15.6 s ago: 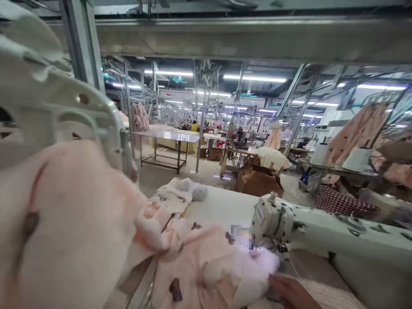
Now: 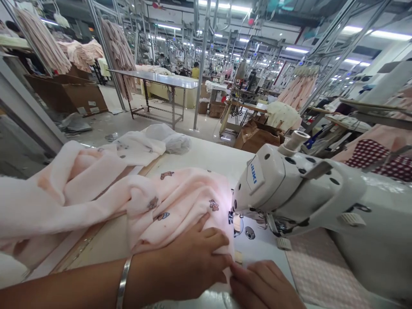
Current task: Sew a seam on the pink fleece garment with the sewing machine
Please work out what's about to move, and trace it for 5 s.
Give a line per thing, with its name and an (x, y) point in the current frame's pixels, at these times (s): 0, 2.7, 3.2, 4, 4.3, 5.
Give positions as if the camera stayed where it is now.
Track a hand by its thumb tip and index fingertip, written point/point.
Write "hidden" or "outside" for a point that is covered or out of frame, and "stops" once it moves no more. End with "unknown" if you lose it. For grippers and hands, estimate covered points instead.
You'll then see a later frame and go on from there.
pink fleece garment: (161, 210) (42, 276) outside (143, 238) (142, 239) (155, 225)
left hand: (227, 277)/(227, 263) outside (171, 220)/(173, 232) (214, 207)/(214, 206) (213, 264)/(223, 243) (221, 297)/(231, 255)

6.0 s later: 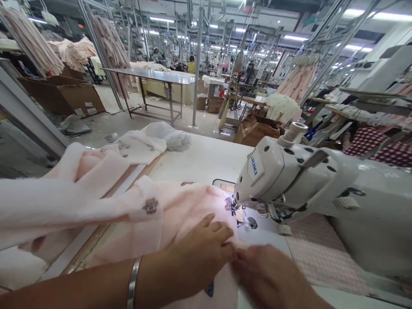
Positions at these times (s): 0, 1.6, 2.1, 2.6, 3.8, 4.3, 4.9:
pink fleece garment: (164, 216) (172, 187) (155, 188) (167, 177) (176, 190) stops
left hand: (229, 255)/(232, 251) (223, 210)/(223, 211) (225, 198)/(229, 185) (227, 174)/(230, 169) (216, 242)/(216, 247) (220, 236)/(220, 230) (221, 233)/(224, 220)

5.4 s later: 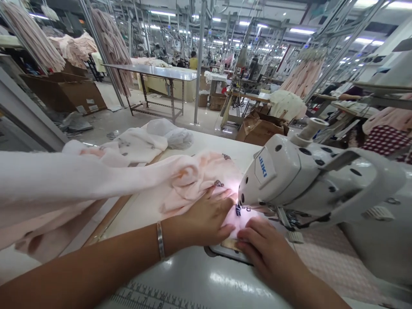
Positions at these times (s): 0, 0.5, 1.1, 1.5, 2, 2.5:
left hand: (232, 224)/(237, 204) (235, 222)/(236, 214) (234, 227)/(235, 218) (233, 230)/(228, 235) (237, 228)/(229, 236) (237, 216)/(233, 217)
right hand: (241, 241)/(239, 242) (244, 239)/(240, 233) (242, 247)/(237, 243) (242, 247)/(236, 244) (266, 217)/(254, 221) (255, 222)/(248, 213)

